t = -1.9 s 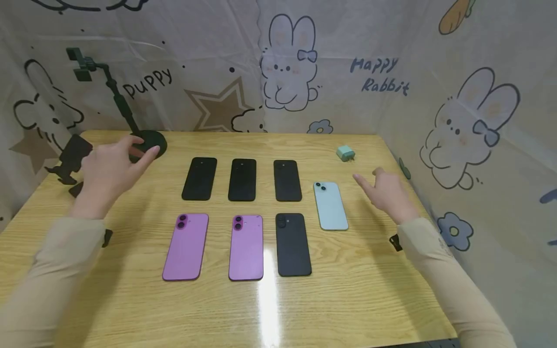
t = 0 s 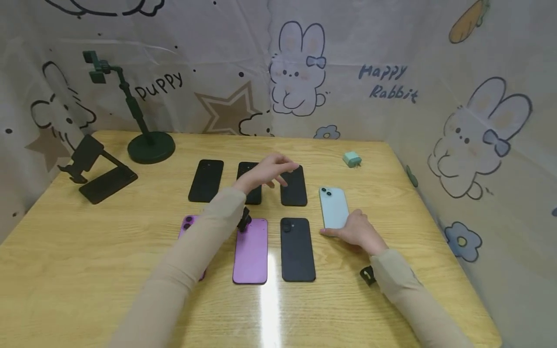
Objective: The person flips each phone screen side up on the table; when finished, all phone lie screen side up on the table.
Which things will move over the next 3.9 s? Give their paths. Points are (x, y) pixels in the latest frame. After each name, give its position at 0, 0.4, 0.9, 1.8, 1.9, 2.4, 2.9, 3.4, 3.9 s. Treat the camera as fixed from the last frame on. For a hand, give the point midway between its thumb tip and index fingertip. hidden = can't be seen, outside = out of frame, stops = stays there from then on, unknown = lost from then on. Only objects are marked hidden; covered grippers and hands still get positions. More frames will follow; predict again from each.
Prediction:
left hand: (295, 166) (307, 171) (316, 185) (321, 189) (323, 189) (327, 184) (330, 183) stops
right hand: (336, 223) (337, 223) (337, 224) (337, 226) (337, 227) (334, 225) (339, 225) (347, 221) (351, 218)

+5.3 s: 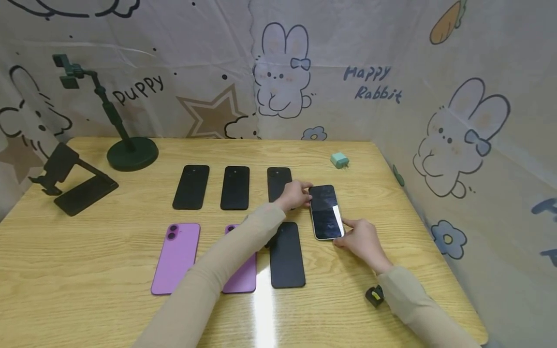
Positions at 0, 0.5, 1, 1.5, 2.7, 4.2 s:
left hand: (311, 190) (312, 192) (310, 192) (310, 193) (310, 193) (282, 218)
right hand: (336, 228) (334, 231) (334, 231) (335, 231) (335, 231) (295, 266)

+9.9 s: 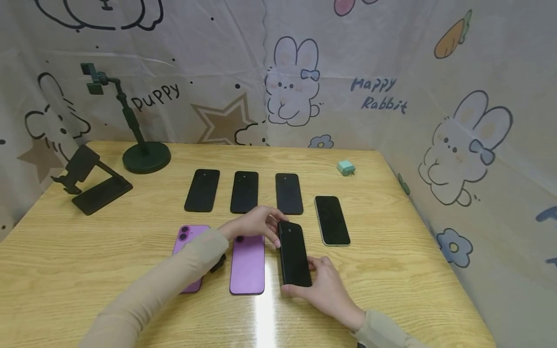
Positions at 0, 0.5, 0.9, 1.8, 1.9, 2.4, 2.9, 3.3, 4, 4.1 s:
left hand: (284, 231) (287, 229) (288, 229) (292, 230) (292, 231) (293, 227) (291, 228) (290, 224) (287, 219) (286, 220)

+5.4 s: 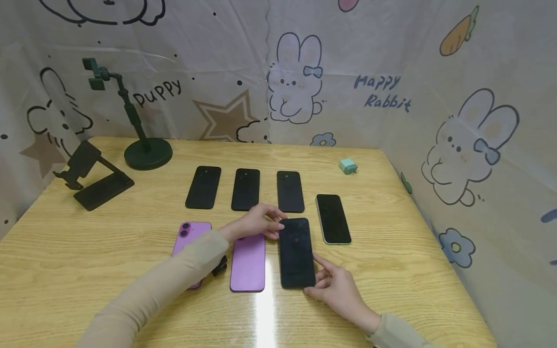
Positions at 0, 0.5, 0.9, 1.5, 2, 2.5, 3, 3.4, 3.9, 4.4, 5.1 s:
left hand: (284, 221) (286, 224) (287, 224) (286, 225) (284, 225) (284, 224) (284, 224) (284, 224) (283, 224) (259, 214) (240, 228)
right hand: (307, 269) (307, 270) (305, 271) (305, 269) (305, 269) (306, 268) (306, 268) (305, 268) (306, 268) (298, 264) (256, 272)

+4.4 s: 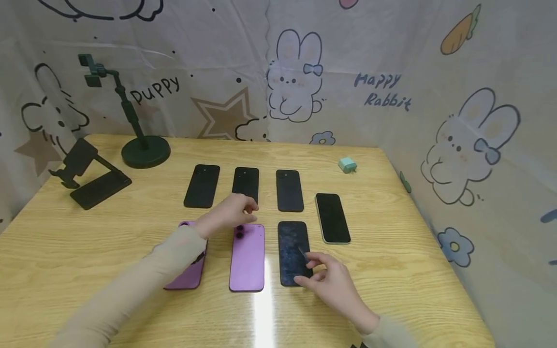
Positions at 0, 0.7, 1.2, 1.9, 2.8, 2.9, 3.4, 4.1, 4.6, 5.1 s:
left hand: (259, 213) (239, 227) (237, 229) (236, 232) (235, 230) (235, 229) (235, 227) (238, 225) (244, 221) (249, 219)
right hand: (297, 264) (256, 272) (252, 270) (252, 269) (251, 268) (251, 268) (246, 265) stops

